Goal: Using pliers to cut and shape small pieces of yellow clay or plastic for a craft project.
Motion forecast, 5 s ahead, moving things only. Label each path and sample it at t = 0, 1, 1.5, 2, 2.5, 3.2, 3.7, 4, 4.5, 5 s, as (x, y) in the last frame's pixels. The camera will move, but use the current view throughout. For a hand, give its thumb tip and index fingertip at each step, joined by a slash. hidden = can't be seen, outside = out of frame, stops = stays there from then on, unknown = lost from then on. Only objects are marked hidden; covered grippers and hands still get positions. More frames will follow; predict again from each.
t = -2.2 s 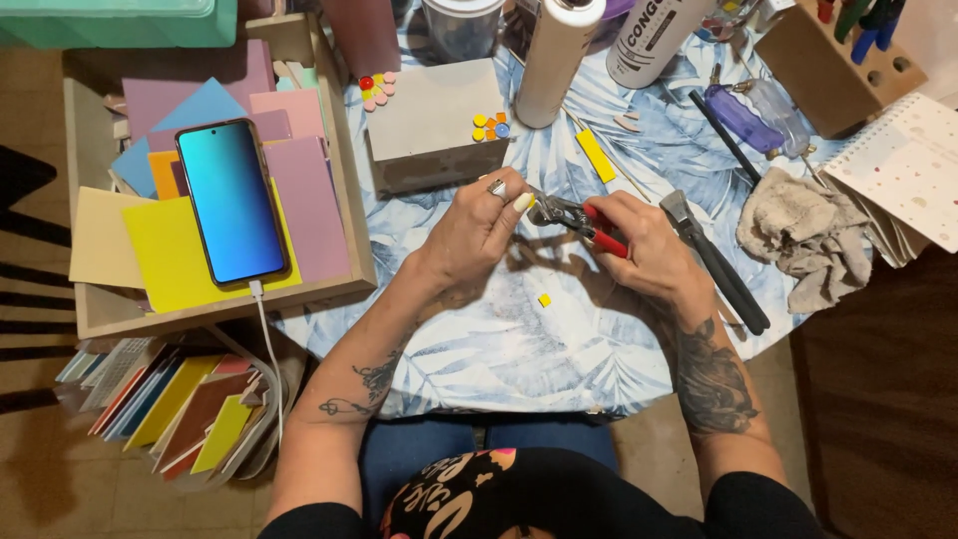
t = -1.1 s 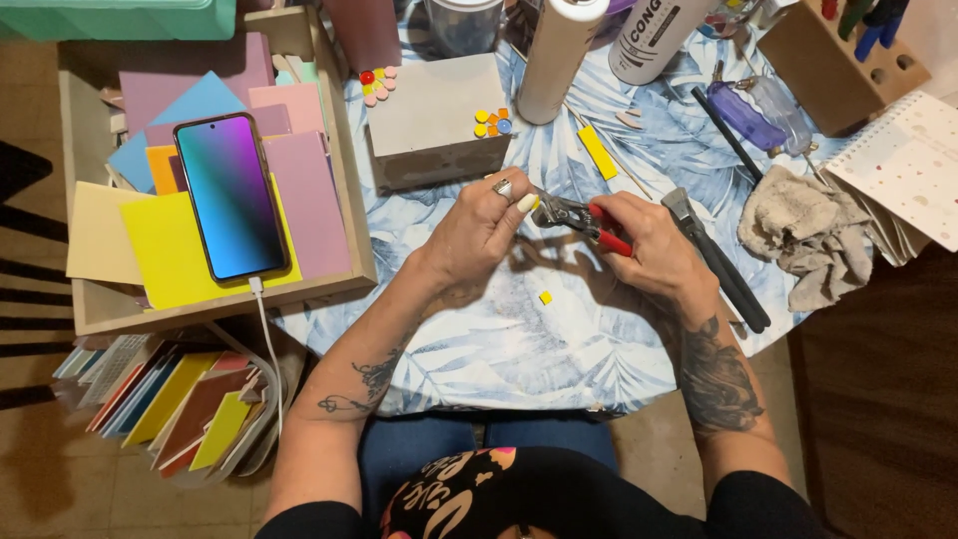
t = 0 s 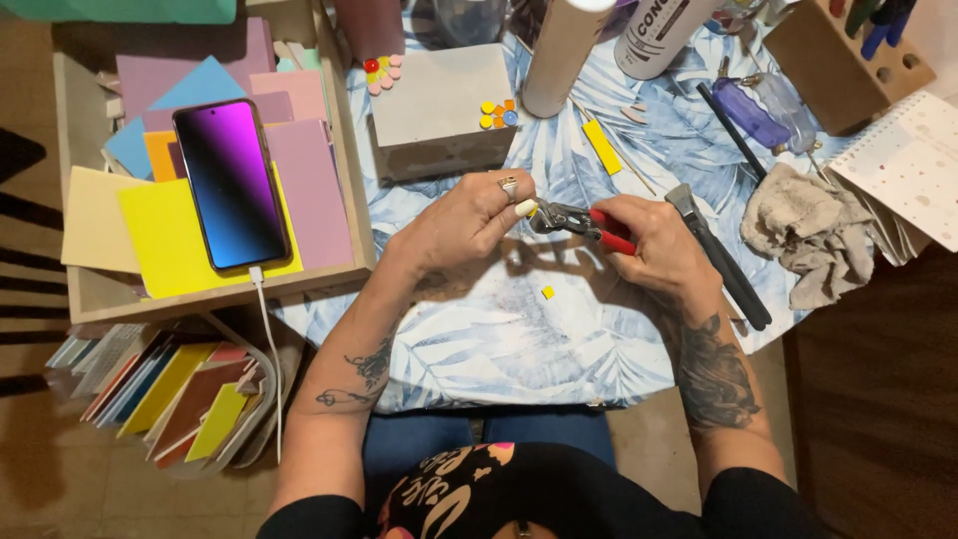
small rounded yellow piece: (533, 213) (545, 190) (542, 199) (541, 203) (540, 205) (537, 209) (537, 206) (532, 218) (539, 199) (542, 200)

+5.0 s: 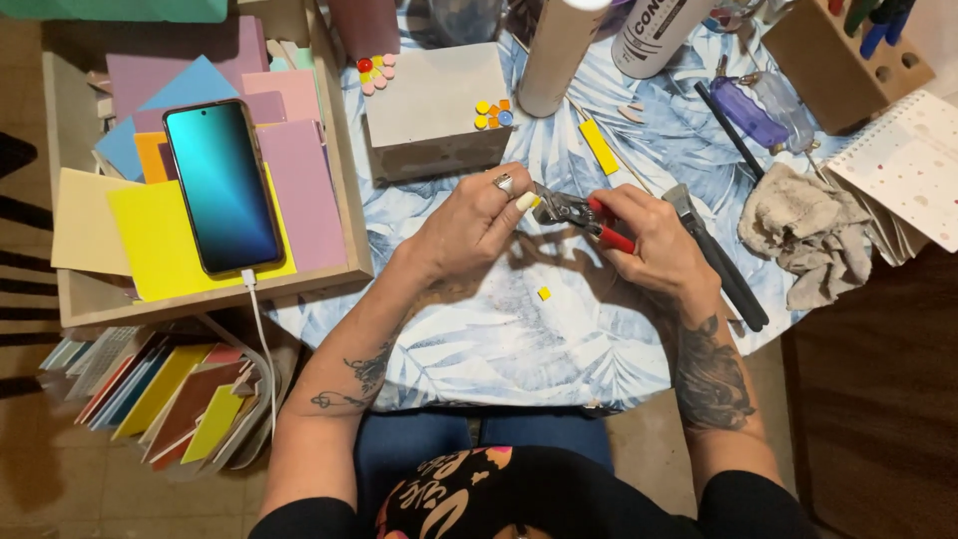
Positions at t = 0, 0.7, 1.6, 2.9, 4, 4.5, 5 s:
red-handled nipper pliers: (584, 216) (587, 219) (581, 221) (591, 249) (620, 216) (594, 223) (592, 233)
small rounded yellow piece: (536, 202) (536, 207) (530, 210) (540, 186) (544, 188) (538, 208) (535, 224)
left hand: (529, 194)/(528, 210) (526, 200)/(529, 213) (520, 203)/(528, 213) (536, 200)/(542, 198) (547, 207)/(553, 203) (530, 197)/(532, 214) (534, 216)/(531, 225)
right hand: (600, 244)/(588, 200) (603, 246)/(591, 206) (595, 246)/(585, 204) (594, 286)/(631, 238) (607, 248)/(626, 211) (620, 256)/(606, 210) (627, 261)/(606, 216)

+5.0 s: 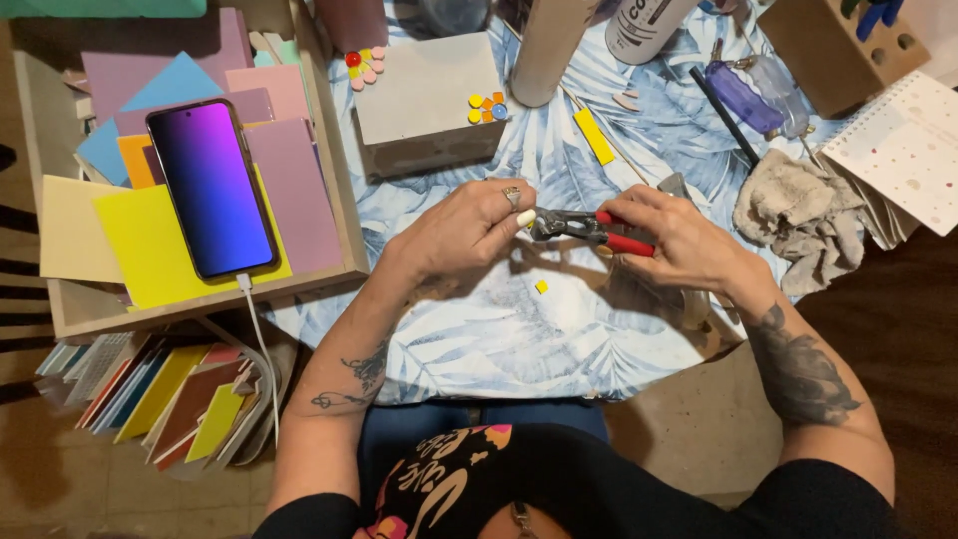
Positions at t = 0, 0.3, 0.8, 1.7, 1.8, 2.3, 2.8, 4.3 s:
small rounded yellow piece: (530, 223) (540, 204) (543, 202) (545, 205) (546, 205) (545, 206) (546, 212) hidden
left hand: (528, 215)/(526, 224) (533, 198)/(532, 214) (535, 193)/(535, 214) (538, 194)/(535, 218) (538, 196)/(535, 219) (540, 197)/(536, 221) (540, 201)/(539, 224) (532, 210)/(543, 221)

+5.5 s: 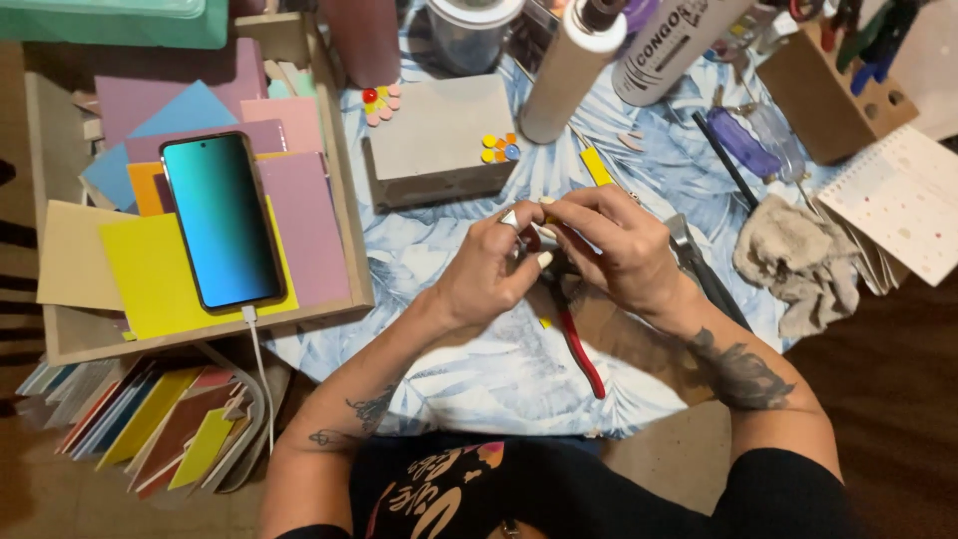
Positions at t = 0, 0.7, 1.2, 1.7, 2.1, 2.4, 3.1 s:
small rounded yellow piece: (545, 219) (509, 125) (500, 129) stops
left hand: (546, 257)/(556, 224) (547, 263)/(551, 244) (540, 266)/(548, 247) (538, 268)/(545, 252) (538, 271)/(543, 255) (533, 269)/(544, 252) (513, 279)/(527, 282)
right hand: (555, 223)/(546, 211) (501, 121)/(502, 108) (506, 101)/(494, 112) (516, 97)/(501, 111) (512, 103)/(500, 118) (537, 107)/(520, 111) (565, 323)/(586, 331)

